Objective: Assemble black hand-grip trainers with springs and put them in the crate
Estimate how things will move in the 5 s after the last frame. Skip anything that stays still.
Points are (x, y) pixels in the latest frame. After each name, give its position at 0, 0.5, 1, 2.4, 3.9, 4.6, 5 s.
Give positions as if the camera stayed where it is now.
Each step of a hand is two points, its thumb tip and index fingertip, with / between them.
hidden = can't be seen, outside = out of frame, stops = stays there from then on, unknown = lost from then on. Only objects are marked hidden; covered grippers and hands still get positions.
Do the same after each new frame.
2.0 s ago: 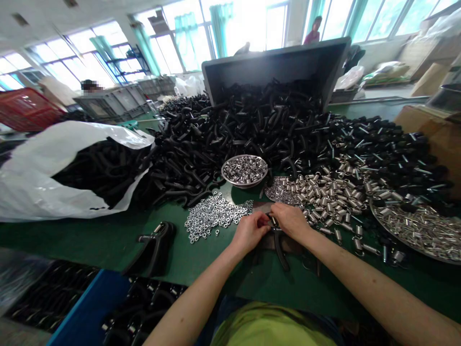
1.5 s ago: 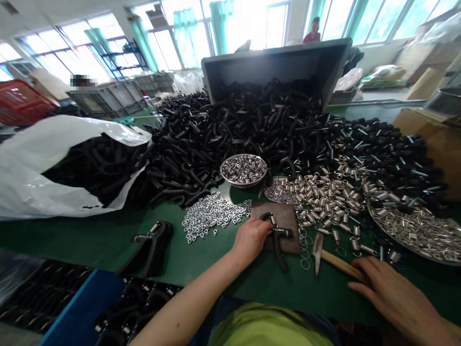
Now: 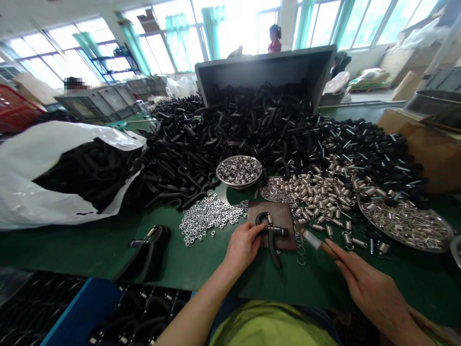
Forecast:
wooden-handled hammer: (339, 258) (364, 274) (340, 262) (340, 262) (340, 262) (334, 233) (304, 216)
left hand: (258, 239)/(265, 226) (278, 246)/(277, 234) (279, 204)/(280, 203) (282, 191)/(281, 190) (272, 228)/(269, 226) stops
right hand: (338, 264)/(325, 241) (332, 243)/(325, 235) (290, 194)/(289, 198) (279, 210)/(278, 210) (283, 219)/(279, 214) (334, 235)/(323, 222) (300, 215)/(291, 202)

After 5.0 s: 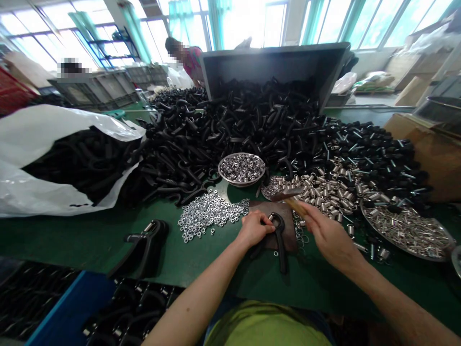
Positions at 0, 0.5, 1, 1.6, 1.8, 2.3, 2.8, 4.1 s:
wooden-handled hammer: (310, 219) (308, 234) (316, 239) (311, 239) (310, 240) (310, 242) (311, 242) (304, 249)
left hand: (274, 228)/(271, 227) (274, 228)/(272, 227) (273, 228)/(272, 227) (273, 229)/(271, 228) (273, 229)/(271, 228) (274, 234)/(271, 228) (275, 227)/(269, 227) (265, 245)/(263, 244)
right hand: (306, 218)/(296, 204) (306, 232)/(296, 219) (316, 237)/(304, 225) (314, 239)/(304, 227) (311, 239)/(301, 226) (311, 242)/(300, 228) (312, 242)/(300, 228) (306, 249)/(291, 230)

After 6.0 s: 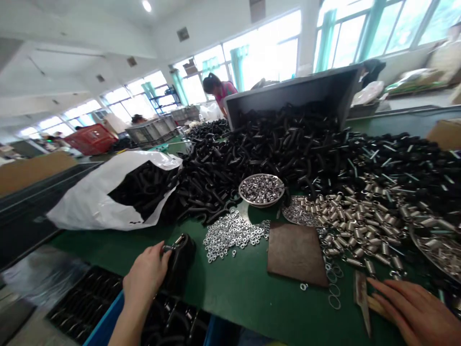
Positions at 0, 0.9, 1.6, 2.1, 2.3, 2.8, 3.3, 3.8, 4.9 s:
wooden-handled hammer: (393, 313) (445, 345) stops
black slotted grip handle: hidden (312, 182) (247, 238) (256, 242) (251, 241) (274, 269) (280, 290) (295, 294) (303, 293)
steel coil spring: hidden hidden (340, 237) (318, 291) (317, 283) (302, 281) (302, 267) (303, 273) (310, 262)
left hand: (172, 248)/(170, 243) (319, 185)/(314, 182) (251, 242)/(251, 241) (253, 248)/(253, 244) (252, 248)/(252, 248) (291, 279)/(289, 277) (292, 281)/(292, 279) (318, 303)/(306, 295) (302, 262)/(316, 288)
right hand: (385, 304)/(371, 286) (340, 251)/(332, 251) (340, 239)/(337, 231) (316, 295)/(310, 286) (317, 286)/(309, 279) (295, 285)/(294, 284) (301, 270)/(297, 263) (301, 271)/(294, 267) (310, 271)/(306, 271)

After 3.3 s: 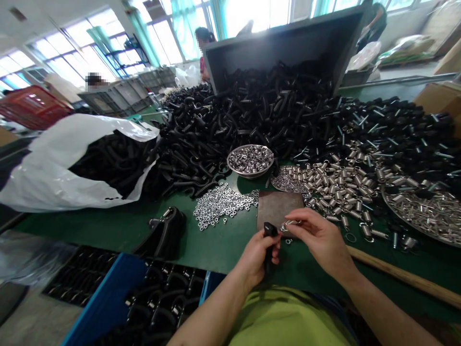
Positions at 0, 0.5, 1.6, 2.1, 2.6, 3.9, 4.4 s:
black slotted grip handle: (269, 245) (282, 246) (289, 245) (289, 237) (274, 233) (275, 229) (272, 218)
steel coil spring: (290, 224) (290, 229) (296, 220) (303, 220) (271, 209) (269, 206) (275, 198)
black adjustment knob with screw: hidden hidden hidden hidden (405, 147) (290, 224) (287, 219)
left hand: (280, 236)/(280, 235) (302, 250)/(292, 247) (290, 220)/(301, 240) (296, 221)/(300, 236) (274, 211)/(277, 222) (274, 213)/(277, 218) (284, 216)/(267, 208)
right hand: (289, 226)/(286, 221) (288, 228)/(282, 225) (296, 227)/(293, 227) (328, 193)/(324, 195) (403, 153)/(392, 151) (293, 217)/(283, 215) (287, 211)/(283, 216)

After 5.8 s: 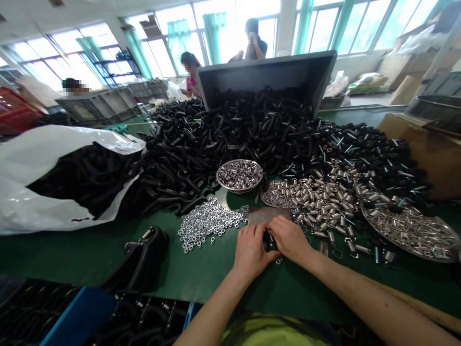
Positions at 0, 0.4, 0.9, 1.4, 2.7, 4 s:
wooden-handled hammer: (382, 286) (382, 286) (382, 286) (382, 286) (369, 282) (353, 274)
black slotted grip handle: (268, 241) (270, 242) (255, 239) (259, 244) (267, 240) (265, 237)
steel coil spring: (274, 228) (273, 228) (269, 218) (264, 221) (277, 230) (275, 227)
left hand: (277, 253)/(268, 227) (279, 254)/(271, 227) (256, 217)/(260, 223) (250, 219)/(262, 228) (277, 256)/(267, 233) (277, 249)/(263, 228)
right hand: (271, 230)/(268, 233) (288, 200)/(287, 204) (284, 205)/(282, 205) (270, 228)/(270, 231) (355, 282)/(358, 275) (348, 282)/(340, 263)

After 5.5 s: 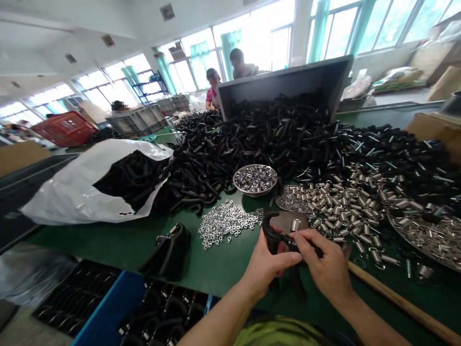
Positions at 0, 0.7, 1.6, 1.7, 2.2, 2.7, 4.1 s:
steel coil spring: (295, 225) (292, 236) (286, 234) stops
black adjustment knob with screw: (303, 248) (301, 259) (301, 249) stops
black hooked grip handle: (269, 235) (271, 244) (271, 243) (270, 246) (269, 250) (269, 250) (272, 245)
left hand: (302, 257)/(282, 232) (296, 265)/(277, 219) (286, 238)/(281, 220) (277, 219)/(277, 213) (291, 197)/(292, 197) (290, 195)/(291, 192) (280, 238)/(279, 240)
right hand: (297, 238)/(291, 241) (287, 239)/(283, 249) (289, 224)/(295, 229) (296, 209)/(298, 213) (297, 205)/(300, 200) (298, 201)/(300, 202) (286, 228)/(282, 226)

